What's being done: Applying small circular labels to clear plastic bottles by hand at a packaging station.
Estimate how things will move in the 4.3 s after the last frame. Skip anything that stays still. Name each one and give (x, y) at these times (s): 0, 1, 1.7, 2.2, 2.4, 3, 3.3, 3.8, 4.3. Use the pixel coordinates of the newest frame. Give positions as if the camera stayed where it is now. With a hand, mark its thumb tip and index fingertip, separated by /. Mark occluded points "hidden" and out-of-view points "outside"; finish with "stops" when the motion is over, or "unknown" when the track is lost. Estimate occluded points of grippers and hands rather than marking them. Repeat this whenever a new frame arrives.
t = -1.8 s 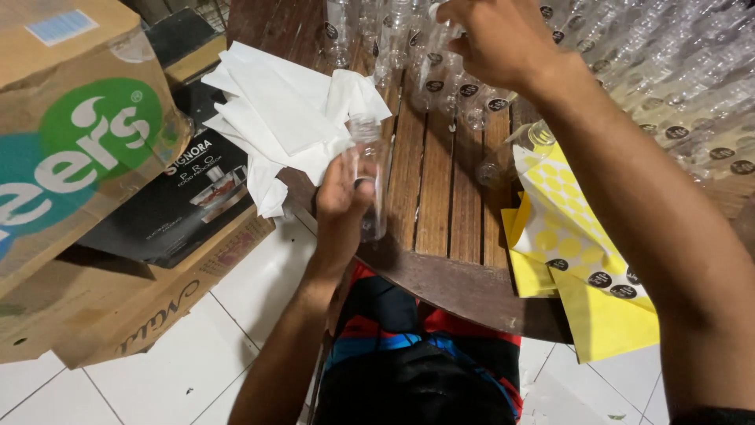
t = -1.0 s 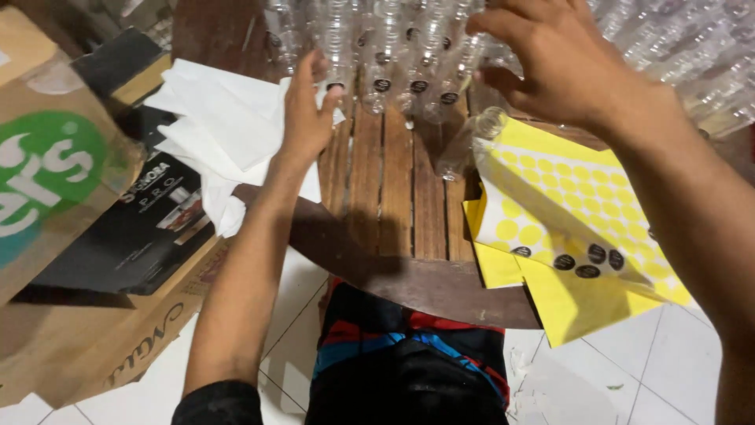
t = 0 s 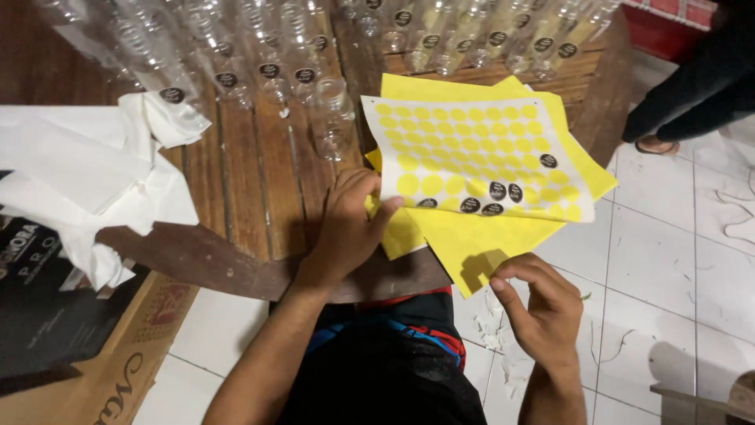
clear plastic bottle: (333, 119) (333, 119) (333, 119) (333, 119) (333, 119) (333, 119) (333, 119) (328, 111) (298, 161)
sheet of round stickers: (472, 159) (500, 145) (495, 140) (538, 131) (529, 136) (504, 141) (496, 145) stops
small round black label: hidden hidden hidden (478, 164) (480, 174) (475, 197) (441, 189) (397, 199) (366, 219)
left hand: (400, 198)/(378, 203) (458, 171)/(455, 162) (464, 162)/(444, 160) (493, 126)/(476, 130) (487, 137)/(475, 141) (446, 162)/(432, 138) (372, 183)/(349, 144) (338, 146)/(316, 115) (246, 176)/(298, 149)
right hand: (490, 282)/(495, 277) (471, 184)/(479, 163) (474, 225)/(474, 210) (498, 177)/(518, 177) (484, 176)/(492, 173) (481, 200)/(501, 188) (448, 188)/(471, 163) (404, 199)/(419, 175) (379, 218)/(391, 192)

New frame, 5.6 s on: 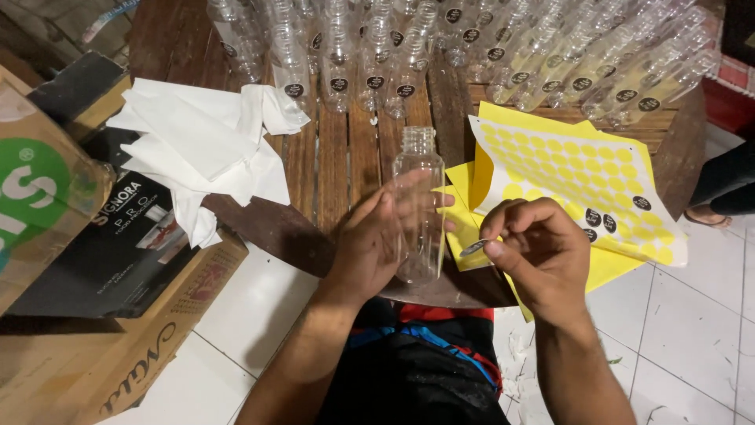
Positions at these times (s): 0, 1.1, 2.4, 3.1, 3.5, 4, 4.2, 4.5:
clear plastic bottle: (419, 207) (401, 206) (414, 203) (415, 205) (416, 207) stops
small round black label: (474, 248) (457, 223) (416, 220) stops
left hand: (383, 198)/(428, 172) (368, 188)/(421, 172) (400, 198)/(426, 178) (394, 199)/(416, 177) (405, 203)/(418, 177) (420, 206)/(422, 178) (414, 209)/(424, 182) (406, 205)/(422, 179)
right hand: (486, 246)/(511, 235) (466, 222)/(494, 206) (429, 219)/(464, 200) (426, 219)/(461, 200) (427, 217)/(461, 200) (427, 214)/(464, 208) (440, 204)/(475, 203) (427, 222)/(463, 201)

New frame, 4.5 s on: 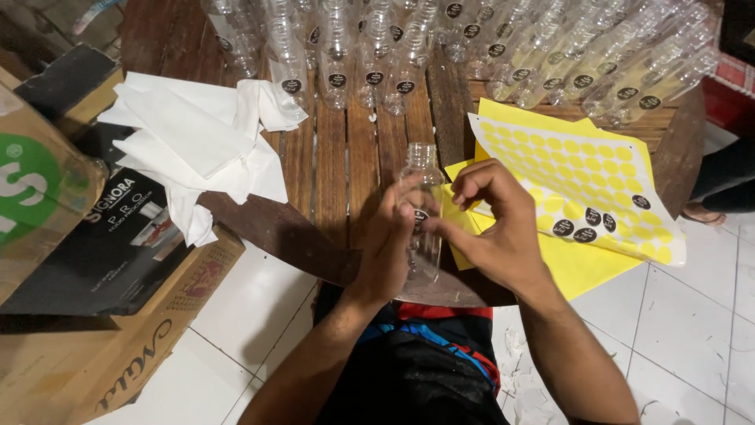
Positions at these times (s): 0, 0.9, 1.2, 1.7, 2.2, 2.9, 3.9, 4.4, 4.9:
clear plastic bottle: (336, 54) (325, 57) (324, 75) (339, 156) (341, 161) (343, 69) stops
clear plastic bottle: (421, 210) (252, 201) (257, 171) (291, 166) (296, 167) (297, 177) (379, 186) (426, 214) (374, 156)
small round black label: (419, 220) (249, 206) (259, 177) (293, 176) (296, 179) (287, 182) hidden hidden (372, 176)
left hand: (406, 206)/(422, 178) (254, 205)/(248, 170) (236, 166)/(248, 139) (266, 158)/(289, 130) (267, 158)/(293, 129) (298, 176)/(304, 147) (370, 213)/(368, 165) (417, 229)/(401, 186) (379, 187)/(358, 154)
right hand: (427, 222)/(464, 201) (333, 43)/outside (339, 59)/(322, 45) (345, 114)/(313, 96) (343, 117)/(311, 104) (343, 59)/(328, 40) (393, 233)/(412, 209) (453, 277)/(473, 233) (568, 317)/(568, 308)

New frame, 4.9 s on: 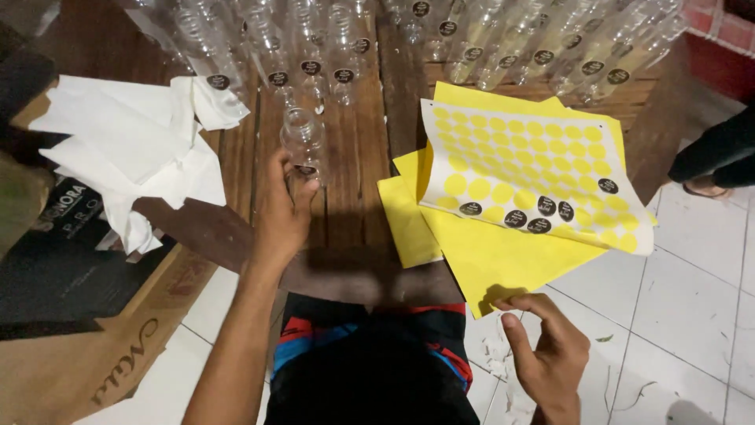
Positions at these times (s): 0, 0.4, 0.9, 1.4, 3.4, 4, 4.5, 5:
sheet of round stickers: (525, 175) (525, 175) (523, 179) (520, 182) (660, 246) (499, 312) (663, 279) (680, 296)
left hand: (315, 182)/(290, 149) (408, 240)/(384, 195) (455, 201)/(453, 170) (452, 213)/(433, 168) (566, 226)/(590, 132) (543, 261)/(575, 282) (613, 185)/(652, 171) outside
right hand: (508, 315)/(510, 305) (634, 263)/(683, 246) (615, 263)/(635, 246) (622, 268)/(638, 252) outside (754, 363)/(746, 293) unknown

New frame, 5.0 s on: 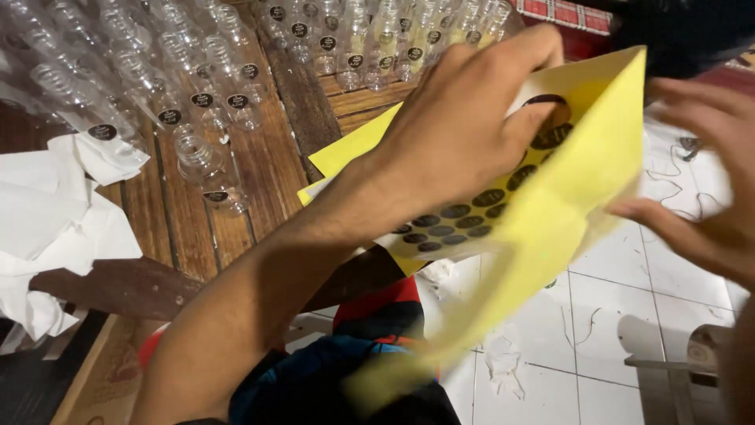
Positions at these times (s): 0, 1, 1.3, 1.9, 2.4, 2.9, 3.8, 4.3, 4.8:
sheet of round stickers: (531, 213) (423, 182) (418, 173) (429, 183) (433, 192) (406, 227) outside outside outside
yellow backing sheets: (360, 144) (360, 144) (360, 144) (318, 213) (339, 235) (337, 289) outside outside outside
left hand: (543, 111)/(536, 96) (264, 243)/(223, 216) (246, 236)/(213, 213) (348, 226)/(308, 168) (359, 217)/(337, 192) (351, 234)/(358, 216) unknown
right hand: (589, 210)/(618, 92) (374, 131)/(347, 112) (345, 156)/(344, 133) (352, 161)/(362, 135) (362, 165)/(378, 145) (372, 203)/(389, 171) (436, 139)/(422, 112) (411, 152)/(410, 144) (398, 157)/(400, 162)

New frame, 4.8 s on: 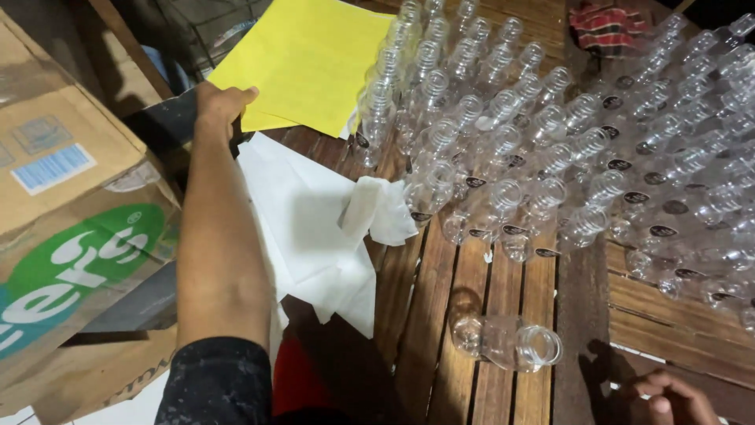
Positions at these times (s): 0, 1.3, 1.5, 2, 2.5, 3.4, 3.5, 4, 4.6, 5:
clear plastic bottle: (486, 210) (486, 210) (486, 210) (486, 210) (486, 210) (474, 204) (474, 204) (725, 263) (553, 280) (547, 283)
clear plastic bottle: (505, 342) (505, 342) (505, 342) (505, 342) (505, 342) (476, 310) (476, 307) (481, 261) (520, 290) (521, 302)
sheet of round stickers: (309, 65) (338, 144) stops
yellow backing sheets: (271, 116) (287, 144) stops
small round black label: (493, 354) (493, 354) (493, 354) (493, 354) (493, 354) (472, 335) (473, 332) (483, 283) (511, 309) (516, 324)
left hand: (256, 89)/(219, 86) (420, 344)/(396, 305) (425, 373)/(419, 346) (447, 378)/(437, 351) (533, 394)/(490, 301) (474, 347)/(455, 318) (472, 344)/(454, 316) (488, 308)/(473, 294) (523, 363)/(509, 332) (528, 376)/(497, 353)
right hand: (653, 394)/(638, 386) (694, 335)/(684, 314) (696, 283)/(703, 261) (615, 252)/(618, 229) (574, 257)/(577, 229) (503, 222)/(483, 186) (496, 217)/(481, 193) outside (618, 260)/(600, 243) (605, 266)/(589, 245)

